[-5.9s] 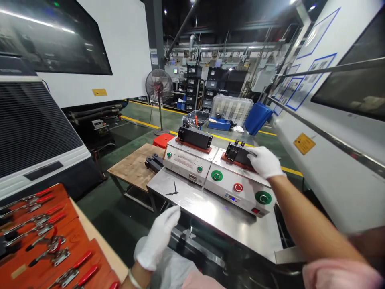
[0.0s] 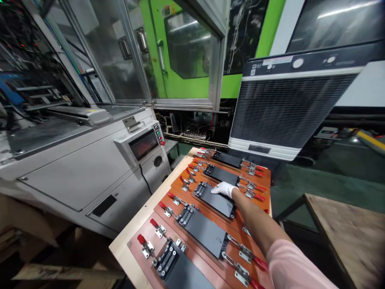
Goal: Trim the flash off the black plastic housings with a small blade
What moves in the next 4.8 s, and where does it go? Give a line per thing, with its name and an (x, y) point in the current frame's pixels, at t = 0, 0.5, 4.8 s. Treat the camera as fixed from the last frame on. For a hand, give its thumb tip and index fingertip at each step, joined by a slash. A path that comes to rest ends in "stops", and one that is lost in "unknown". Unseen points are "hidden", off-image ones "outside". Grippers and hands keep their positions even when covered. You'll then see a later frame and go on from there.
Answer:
black plastic housing: (203, 230) (203, 230) outside
right hand: (210, 188)/(212, 190) (266, 218)/(265, 211) unknown

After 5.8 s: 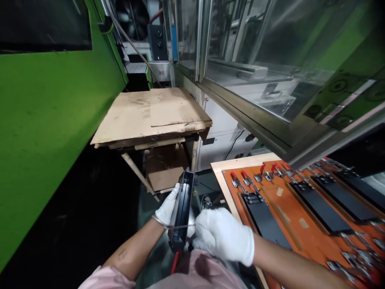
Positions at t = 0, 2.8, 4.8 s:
black plastic housing: (182, 210) (202, 185) (204, 181)
small metal blade: (183, 226) (201, 186) (206, 173)
left hand: (180, 184)/(186, 199) (205, 188)/(202, 193) (205, 185)/(204, 191)
right hand: (200, 230)/(204, 235) (207, 193)/(203, 198) (216, 182)/(209, 185)

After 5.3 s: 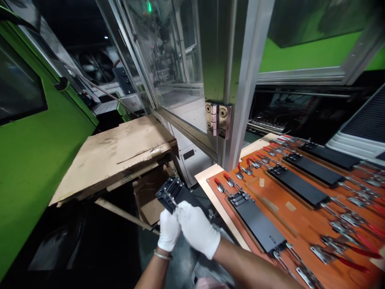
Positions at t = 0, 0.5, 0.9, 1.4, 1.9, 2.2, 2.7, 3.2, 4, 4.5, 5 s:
black plastic housing: (182, 207) (184, 212) (194, 202) (168, 190) (167, 185) (165, 183) (162, 184) (182, 193) (186, 191) (182, 195) (181, 198)
small metal blade: (172, 201) (200, 192) (209, 186) (200, 203) (198, 200) (187, 208) (178, 222) (202, 212) (203, 213) (201, 217) (198, 223)
right hand: (181, 206)/(177, 215) (194, 199)/(191, 202) (196, 197)/(193, 191) (208, 216)/(202, 216) (206, 210)/(202, 215) (201, 217)/(197, 224) (196, 226)/(191, 233) (226, 212)/(211, 213) (222, 207)/(214, 214) (219, 210)/(213, 217) (212, 212)/(210, 222)

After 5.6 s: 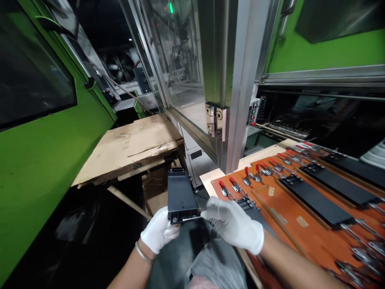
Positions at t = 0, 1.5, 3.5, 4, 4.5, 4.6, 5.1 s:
black plastic housing: (181, 195) (188, 194) hidden hidden (160, 179) (160, 179) (163, 180)
small metal blade: (193, 218) (188, 221) (195, 199) (192, 199) (189, 212) (189, 212) (195, 214)
left hand: (180, 216)/(172, 219) (188, 212)/(180, 218) unknown
right hand: (209, 214)/(203, 220) (208, 223)/(197, 224) (213, 211)/(203, 212) (210, 213)/(198, 210) (211, 233)/(192, 221) stops

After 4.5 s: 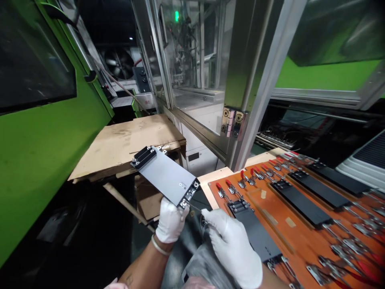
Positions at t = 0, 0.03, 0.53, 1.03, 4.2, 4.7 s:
black plastic housing: (165, 177) (165, 177) (169, 177) (174, 178) (207, 216) (199, 210)
small metal blade: (196, 208) (195, 209) (200, 211) (199, 214) hidden (230, 202)

